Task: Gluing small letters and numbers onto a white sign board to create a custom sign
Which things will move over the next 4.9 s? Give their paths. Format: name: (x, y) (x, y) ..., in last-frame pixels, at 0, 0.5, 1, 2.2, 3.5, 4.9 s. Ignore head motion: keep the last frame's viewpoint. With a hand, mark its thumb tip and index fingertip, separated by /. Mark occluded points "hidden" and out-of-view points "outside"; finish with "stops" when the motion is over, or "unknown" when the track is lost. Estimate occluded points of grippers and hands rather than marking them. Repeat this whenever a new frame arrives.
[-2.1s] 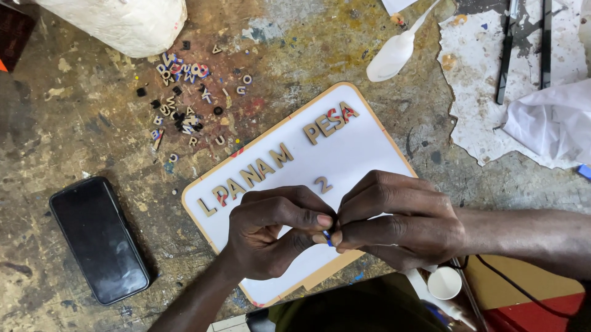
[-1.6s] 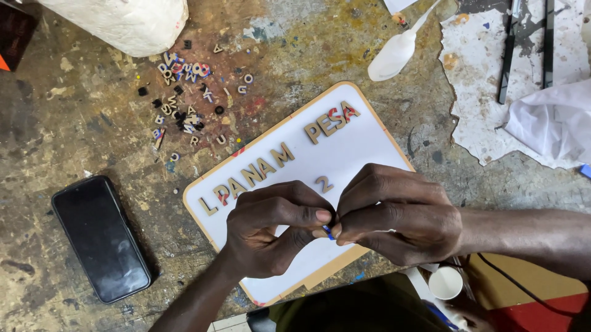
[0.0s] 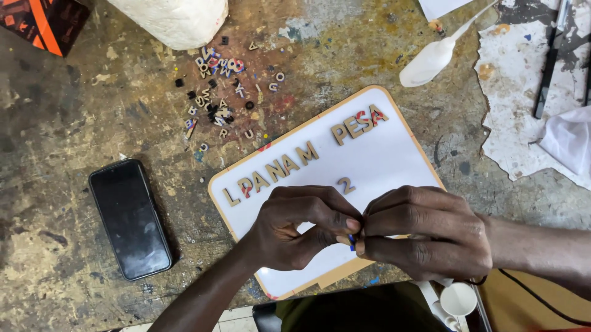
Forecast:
small blue and tan number 2: (352, 241) (352, 240) (348, 237) (349, 214) (355, 201) (352, 198)
left hand: (346, 235)/(352, 229) (346, 233)/(349, 230) (345, 231)/(349, 225) (339, 210)/(345, 206) (342, 202)/(355, 199) (339, 206)/(345, 199)
right hand: (389, 259)/(363, 248) (391, 261)/(361, 247) (377, 252)/(357, 242) (380, 228)/(392, 213) (368, 206)/(355, 199) (353, 200)/(348, 196)

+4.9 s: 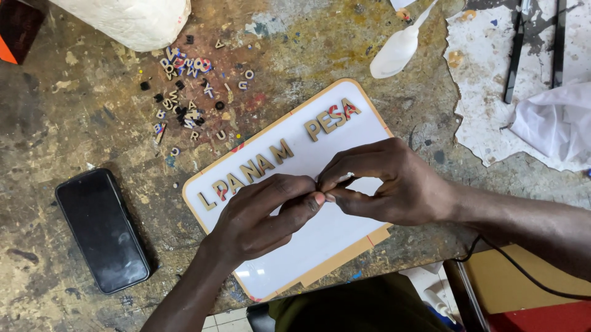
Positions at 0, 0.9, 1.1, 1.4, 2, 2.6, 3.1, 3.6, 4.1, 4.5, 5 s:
small blue and tan number 2: (324, 195) (325, 194) (323, 193) (320, 190) (323, 189) (320, 186) (327, 190) (331, 202) (327, 204) (322, 182) (319, 168)
left hand: (311, 204)/(316, 196) (315, 206)/(316, 196) (312, 205)/(315, 190) (310, 195)/(311, 194) (314, 198)/(313, 199) (306, 192)/(309, 187) (307, 193)/(317, 189) (297, 203)/(321, 207) (311, 205)/(319, 208) (304, 194)/(314, 188) (318, 178)/(320, 171)
right hand: (326, 197)/(321, 193) (329, 195)/(323, 191) (328, 191)/(322, 191) (330, 190)/(320, 186) (329, 186)/(323, 183) (333, 188)/(321, 180) (333, 188)/(334, 182) (334, 190)/(336, 185) (335, 186)/(337, 186) (331, 196)/(319, 189) (331, 178)/(335, 174)

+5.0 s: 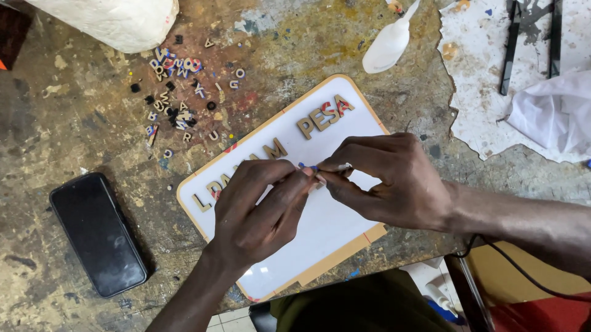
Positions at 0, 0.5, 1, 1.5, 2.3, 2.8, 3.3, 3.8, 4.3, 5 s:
small blue and tan number 2: (308, 168) (308, 167) (313, 167) (316, 160) (316, 159) (317, 163) (316, 171) (313, 181) (316, 158) (307, 143)
scrap of tan backing paper: hidden hidden hidden (305, 162) (305, 160) (304, 163) (305, 172) (295, 170) (274, 75) (274, 75)
left hand: (308, 178)/(309, 171) (301, 177)/(302, 172) (302, 176)/(301, 177) (299, 180)/(299, 174) (297, 181)/(302, 174) (307, 179)/(308, 168) (290, 179)/(302, 177) (280, 178)/(289, 174) (242, 94)/(251, 95) (307, 150)/(308, 138)
right hand: (322, 177)/(326, 173) (314, 184)/(322, 182) (319, 178)/(323, 183) (323, 172)/(327, 173) (325, 170)/(326, 171) (321, 174)/(324, 178) (323, 175)/(330, 179) (333, 187)/(325, 188) (327, 164)/(327, 165) (344, 156)/(329, 144)

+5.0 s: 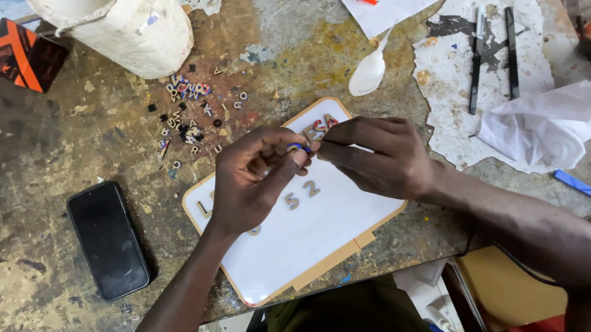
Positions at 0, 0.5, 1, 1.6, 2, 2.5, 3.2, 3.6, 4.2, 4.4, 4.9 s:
small blue and tan number 2: (300, 148) (312, 156) (315, 175) (302, 144) (310, 152) (318, 142) (316, 148) (334, 168) (311, 152) (311, 156) (318, 160)
white plastic glue bottle: (368, 73) (368, 73) (368, 73) (368, 73) (368, 73) (368, 73) (368, 73) (368, 73) (403, 88) (404, 90) (403, 100)
left hand: (300, 154)/(302, 145) (299, 166)/(311, 156) (302, 180)/(316, 173) (296, 147)/(313, 131) (301, 152)/(301, 137) (312, 157)/(310, 137) (313, 157)/(312, 150) (331, 173)/(326, 162) (305, 159)/(304, 146) (304, 164)/(305, 152) (312, 168)/(312, 155)
right hand: (331, 159)/(319, 148) (333, 168)/(315, 162) (330, 185)/(323, 180) (395, 60)/(413, 57) (320, 156)/(306, 137) (325, 148)/(316, 135) (324, 151)/(317, 131) (365, 118)/(380, 42) (406, 112)/(396, 83) (400, 103)/(394, 100) (393, 113)/(391, 104)

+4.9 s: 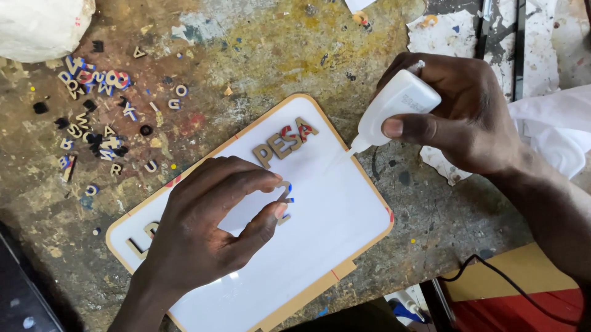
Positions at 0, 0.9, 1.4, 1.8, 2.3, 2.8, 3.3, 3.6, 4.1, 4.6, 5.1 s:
small blue and tan number 2: (285, 192) (283, 191) (283, 190) (283, 191) (285, 192) (288, 194) (300, 204) (310, 219) (318, 218) (312, 202) (318, 198)
white plastic glue bottle: (396, 109) (395, 114) (397, 114) (404, 110) (402, 121) (403, 122) (432, 73) (403, 70) (376, 81) stops
left hand: (278, 204)/(276, 187) (276, 202)/(274, 185) (276, 201)/(275, 184) (277, 199)/(274, 185) (280, 201)/(278, 187) (283, 205)/(280, 189) (296, 215)/(293, 198) (309, 224)/(299, 215) (321, 222)/(306, 215) (314, 207)/(297, 201) (324, 209)/(303, 195)
right hand: (383, 127)/(379, 111) (382, 135)/(382, 111) (383, 134)/(383, 111) (387, 129)/(388, 108) (388, 142)/(384, 117) (386, 143)/(385, 119) (424, 101)/(413, 68) (383, 100)/(388, 36) (382, 121)/(375, 32) (340, 212)/(330, 201) (331, 206)/(325, 193)

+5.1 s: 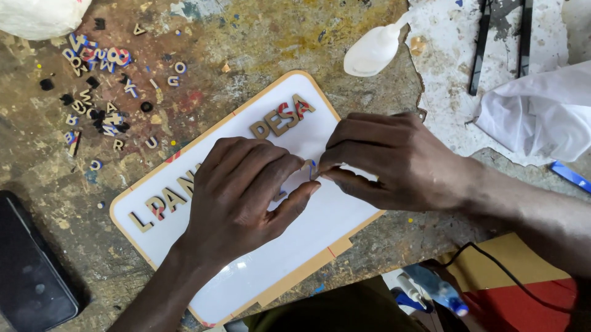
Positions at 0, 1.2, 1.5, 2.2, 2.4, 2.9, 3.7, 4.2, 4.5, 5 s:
small blue and tan number 2: (313, 169) (324, 155) stops
left hand: (318, 179)/(298, 166) (293, 157)/(297, 149) (293, 157)/(297, 149) (295, 157)/(298, 147) (295, 157)/(299, 148) (306, 161)/(304, 157) (310, 149)/(309, 155) (312, 149)/(311, 154) (306, 149)/(309, 155) (314, 149)/(309, 154)
right hand: (325, 176)/(320, 165) (335, 160)/(328, 155) (331, 161)/(335, 156) (332, 163)/(337, 155) (334, 163)/(335, 153) (337, 157)/(334, 154) (338, 157)/(343, 155) (338, 154)/(343, 155) stops

